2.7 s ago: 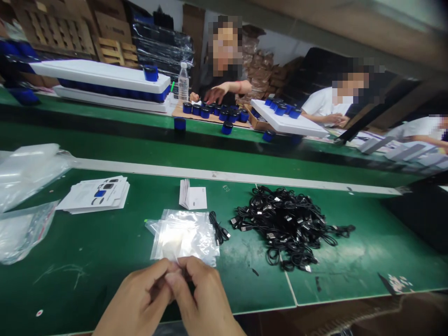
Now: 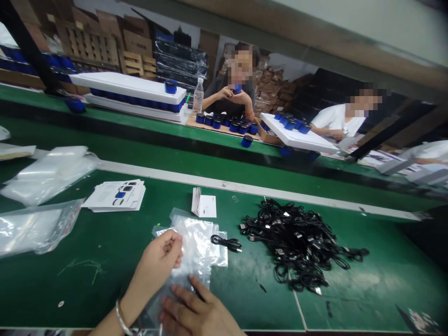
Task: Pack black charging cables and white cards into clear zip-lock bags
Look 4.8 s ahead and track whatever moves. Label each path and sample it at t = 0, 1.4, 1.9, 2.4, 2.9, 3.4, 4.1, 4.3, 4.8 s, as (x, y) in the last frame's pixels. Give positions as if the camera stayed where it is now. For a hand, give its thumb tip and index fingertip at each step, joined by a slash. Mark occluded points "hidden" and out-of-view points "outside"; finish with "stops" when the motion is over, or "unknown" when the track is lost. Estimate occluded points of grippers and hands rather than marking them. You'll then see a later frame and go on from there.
clear zip-lock bag: (170, 245) (174, 240) (163, 224) (177, 232) (177, 244) stops
coiled black charging cable: (225, 244) (225, 244) (225, 244) (225, 244) (225, 244) (225, 244) (211, 260) (207, 262) (206, 261)
white printed card: hidden (207, 226) (172, 276) (193, 260) (186, 250) (180, 247) (176, 247) stops
clear zip-lock bag: (186, 285) (200, 290) stops
left hand: (183, 236)/(181, 250) (172, 237)/(172, 250) (159, 233)/(158, 247) (186, 256)/(181, 269) (190, 268)/(191, 275) (195, 260)/(194, 274) (197, 252)/(200, 257) (194, 258)/(202, 257) (193, 254)/(197, 243)
right hand: (162, 332)/(155, 327) (215, 221)/(217, 237) (173, 286)/(177, 275) (201, 272)/(194, 285) (201, 269)/(201, 279) (202, 259)/(199, 251) (219, 265)/(209, 258) (213, 267)/(202, 263) (215, 264)/(203, 257)

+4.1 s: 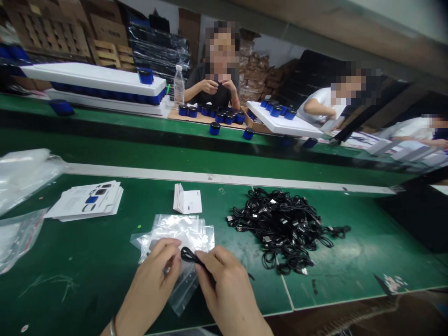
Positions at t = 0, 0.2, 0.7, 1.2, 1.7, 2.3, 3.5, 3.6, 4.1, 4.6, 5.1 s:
clear zip-lock bag: (155, 248) (156, 248) (157, 248) (157, 248) (162, 249) (167, 256) (168, 262) (168, 264) (172, 270) (165, 268) (169, 270)
coiled black charging cable: (194, 259) (188, 262) (191, 259) (190, 262) (176, 251) (173, 257) (166, 256) (166, 258) (168, 271) (162, 271) (169, 282)
white printed card: (157, 249) (157, 250) (157, 251) (157, 245) (159, 248) (159, 257) (159, 268) (158, 270) (166, 267) (161, 266) (166, 275)
left hand: (180, 252)/(185, 256) (177, 258)/(186, 256) (176, 254)/(181, 242) (179, 261)/(181, 274) (181, 269)/(186, 276) (183, 274)/(191, 283) (145, 246)/(161, 243) (145, 245)/(162, 242) (152, 244)/(173, 248) (172, 257)/(171, 261) (161, 263)/(163, 253)
right hand: (202, 263)/(193, 256) (194, 267)/(183, 264) (201, 262)/(188, 255) (197, 276)/(177, 260) (192, 264)/(184, 269) (191, 270)/(180, 275) (192, 260)/(188, 262) (191, 261)/(189, 264) (192, 267)/(189, 269) (195, 252)/(194, 260) (185, 267)/(189, 276)

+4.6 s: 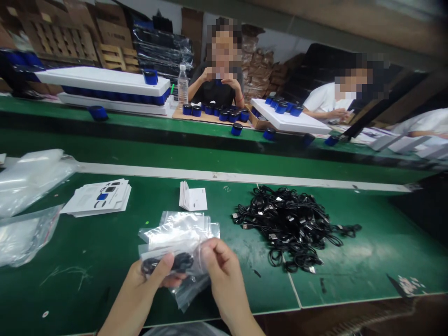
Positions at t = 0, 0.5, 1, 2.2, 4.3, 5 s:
clear zip-lock bag: (173, 261) (177, 263) (181, 274) (175, 283) hidden hidden
coiled black charging cable: (170, 263) (177, 274) (184, 279) (175, 289) hidden hidden
white printed card: (169, 259) (174, 268) (179, 278) (176, 294) hidden hidden
left hand: (179, 251)/(178, 255) (169, 257)/(170, 247) (167, 257)/(166, 262) (164, 261)/(171, 262) (161, 288)/(154, 235) (152, 258)/(144, 245)
right hand: (202, 246)/(200, 254) (192, 261)/(196, 269) (203, 252)/(200, 264) (189, 259)/(181, 269) (197, 255)/(185, 261) (182, 259)/(183, 275)

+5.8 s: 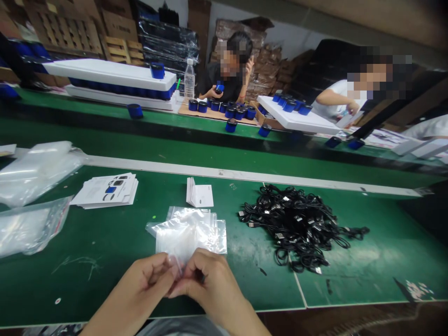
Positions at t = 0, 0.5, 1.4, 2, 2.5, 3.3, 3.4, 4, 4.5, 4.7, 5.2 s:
clear zip-lock bag: (176, 246) (171, 242) (165, 244) (152, 231) (146, 226) (164, 230) (172, 236) (168, 239) (169, 239) (168, 239) (162, 238)
white printed card: hidden hidden (195, 192) (186, 245) (162, 269) (178, 245) (176, 240) (162, 240) (164, 240) (163, 240) (159, 240)
coiled black charging cable: hidden hidden hidden hidden hidden hidden hidden hidden (281, 200) (229, 242) (193, 260)
left hand: (182, 262)/(175, 287) (183, 259)/(180, 273) (168, 250)/(163, 268) (151, 228)/(152, 236) (142, 228)/(143, 235) (180, 258)/(180, 267) (179, 262)/(181, 262) (184, 250)/(184, 251) (185, 248)/(183, 260) (185, 248)/(184, 259) (181, 247)/(180, 251)
right hand: (166, 290)/(188, 289) (191, 258)/(183, 264) (185, 190)/(199, 185) (201, 233)/(198, 248) (158, 281)/(162, 275) (192, 260)/(186, 273) (195, 255)/(194, 248) (266, 217)/(256, 211) (277, 200)/(273, 199) (235, 241)/(233, 236) (204, 266)/(195, 256)

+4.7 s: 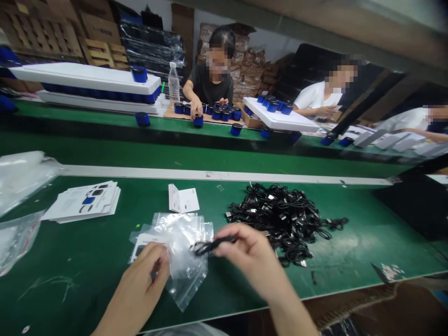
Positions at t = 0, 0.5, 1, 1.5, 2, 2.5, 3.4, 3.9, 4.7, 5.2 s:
clear zip-lock bag: (152, 247) (144, 247) (152, 248) (158, 247) (163, 274) (164, 275) (167, 274) (170, 291) hidden hidden
white printed card: (146, 249) (141, 250) (151, 251) (156, 252) (157, 278) (162, 284) (171, 275) (173, 301) hidden hidden
coiled black charging cable: (212, 245) (176, 268) (181, 261) (164, 253) (157, 276) (155, 281) (157, 278) (167, 297) hidden hidden
left hand: (169, 255)/(169, 267) (164, 255)/(164, 259) (165, 261)/(167, 271) (168, 272)/(171, 279) (171, 280)/(166, 245) (153, 253)/(156, 255) (159, 265)/(162, 267) (168, 260)/(168, 272) unknown
right hand: (217, 244)/(216, 238) (188, 273)/(179, 263) (186, 265)/(179, 263) (179, 266)/(162, 274) (176, 264)/(169, 273) (182, 263)/(185, 269) (160, 277)/(167, 281) (180, 253)/(183, 274) (158, 288)/(164, 275) (181, 247)/(186, 220)

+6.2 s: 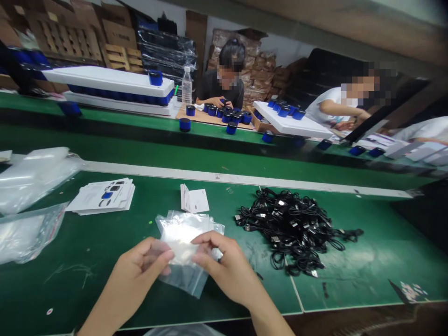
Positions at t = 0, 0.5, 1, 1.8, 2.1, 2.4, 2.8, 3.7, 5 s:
clear zip-lock bag: (183, 255) (174, 244) (177, 244) (175, 241) (173, 240) (172, 240) (166, 248) (167, 245) (152, 224)
white printed card: hidden hidden hidden hidden hidden hidden hidden (190, 196) (161, 259)
left hand: (174, 250)/(169, 248) (169, 262)/(165, 246) (177, 265)/(183, 262) (175, 263)/(170, 282) (173, 263)/(171, 282) (173, 260)/(167, 282) (165, 272)/(158, 292) (164, 252)/(159, 268) (146, 242)/(144, 252)
right hand: (194, 257)/(190, 254) (185, 260)/(185, 270) (169, 269)/(180, 278) (185, 261)/(182, 278) (187, 264)/(180, 270) (184, 256)/(182, 272) (182, 266)/(181, 282) (180, 192)/(191, 190) (175, 269)/(167, 266)

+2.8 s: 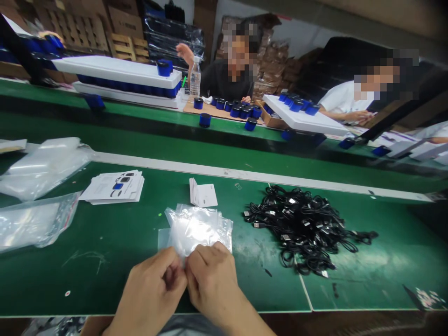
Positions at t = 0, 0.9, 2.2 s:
clear zip-lock bag: (176, 241) (177, 238) (162, 217)
white printed card: hidden (198, 190) (173, 252)
left hand: (176, 263)/(170, 283) (175, 245)/(170, 260) (157, 234)/(155, 244)
right hand: (192, 259)/(191, 274) (189, 186)/(199, 184) (187, 262)/(178, 258)

